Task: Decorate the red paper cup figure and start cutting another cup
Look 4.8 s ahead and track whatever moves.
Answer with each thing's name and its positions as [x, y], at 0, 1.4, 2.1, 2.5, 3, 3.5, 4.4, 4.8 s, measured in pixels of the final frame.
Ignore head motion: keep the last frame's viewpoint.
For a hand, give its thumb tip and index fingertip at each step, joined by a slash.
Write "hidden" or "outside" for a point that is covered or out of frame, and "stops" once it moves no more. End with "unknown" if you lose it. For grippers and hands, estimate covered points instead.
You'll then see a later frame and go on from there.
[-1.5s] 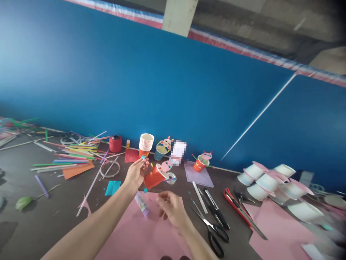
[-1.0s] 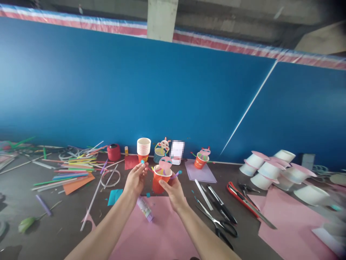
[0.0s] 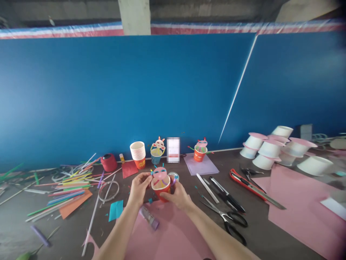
red paper cup figure with pink face and blue-tipped straw arms: [161, 186] [165, 187] [166, 188] stops
left hand: [152, 176]/[151, 175] [156, 179]/[154, 177] [157, 180]/[155, 178] [157, 180]/[155, 178] stops
right hand: [161, 193]/[163, 179] [177, 185]/[174, 176] [176, 178]/[175, 183] [174, 178]/[177, 184] [174, 179]/[175, 185] [175, 179]/[179, 186] [175, 184]/[172, 179] [175, 185]/[172, 181]

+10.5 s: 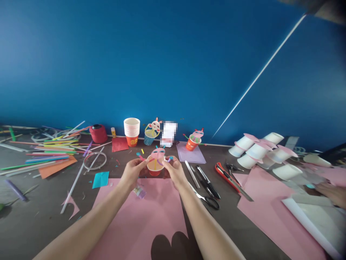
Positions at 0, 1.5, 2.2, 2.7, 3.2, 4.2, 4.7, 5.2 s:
red paper cup figure with pink face and blue-tipped straw arms: [155, 165] [155, 158] [155, 158] [154, 158] [154, 159] [152, 163] [153, 162] [155, 159]
left hand: [149, 160]/[148, 163] [156, 167]/[159, 161] [156, 168]/[156, 165] [156, 169]/[156, 165] [156, 169]/[154, 166] [153, 172]/[151, 173] [152, 172]/[156, 166] [149, 169]/[152, 167]
right hand: [163, 161]/[165, 160] [161, 168]/[158, 165] [160, 167]/[159, 161] [160, 168]/[159, 164] [158, 169]/[157, 165] [156, 173]/[155, 172] [159, 169]/[157, 160] [163, 164]/[163, 154]

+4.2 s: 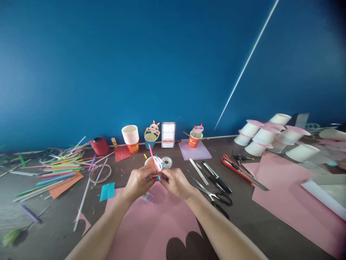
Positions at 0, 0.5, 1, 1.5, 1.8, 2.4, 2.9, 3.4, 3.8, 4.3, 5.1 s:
left hand: [157, 177]/[156, 178] [156, 177]/[158, 170] [152, 175]/[154, 172] [147, 161]/[148, 155] [150, 165]/[153, 163] [156, 173]/[159, 171] [156, 173]/[158, 172] [156, 175]/[159, 172] [155, 175]/[158, 173] [155, 173]/[158, 171] [140, 160]/[141, 157]
right hand: [160, 177]/[159, 176] [162, 172]/[159, 164] [166, 167]/[164, 156] [165, 166]/[165, 156] [169, 161]/[171, 153] [162, 171]/[159, 163] [159, 174]/[159, 165] [161, 174]/[158, 171] [160, 173]/[158, 173] [159, 172]/[157, 173] [160, 167]/[160, 159]

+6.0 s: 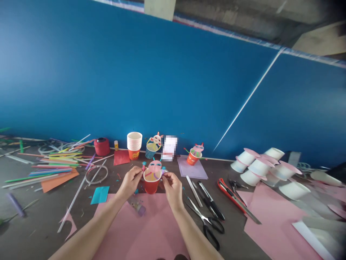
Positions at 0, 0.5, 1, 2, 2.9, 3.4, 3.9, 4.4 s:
red paper cup figure with pink face and blue-tipped straw arms: [152, 179] [153, 180] [153, 179] [147, 176] [139, 171] stops
left hand: [145, 172]/[146, 176] [144, 172]/[147, 170] [144, 174]/[147, 167] [152, 183]/[145, 163] [144, 172]/[135, 159] [144, 171]/[134, 158] stops
right hand: [164, 176]/[163, 176] [164, 176]/[163, 177] [165, 176]/[164, 176] [155, 183]/[155, 183] [150, 153]/[158, 147] [147, 155]/[155, 149] [146, 152]/[154, 147] [149, 155]/[160, 145]

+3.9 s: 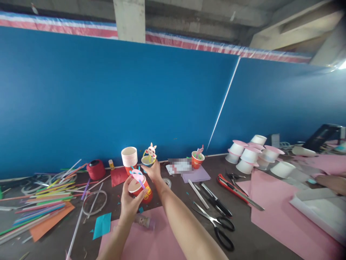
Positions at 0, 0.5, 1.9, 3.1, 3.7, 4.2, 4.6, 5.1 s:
red paper cup figure with pink face and blue-tipped straw arms: [140, 188] [139, 187] [138, 187] [140, 190] [139, 188] [147, 189] [151, 192] [151, 194]
left hand: [145, 187]/[133, 176] [143, 187]/[133, 176] [143, 186]/[132, 176] [147, 190]/[132, 178] [146, 190]/[132, 178] [145, 189]/[139, 179] [142, 186]/[142, 185] [142, 187]/[142, 186]
right hand: [143, 166]/[150, 159] [147, 169]/[156, 156] [145, 170]/[153, 160] [143, 170]/[148, 162] [149, 190]/[149, 180] [157, 180]/[155, 180] [160, 179]/[157, 179] [159, 181]/[157, 179]

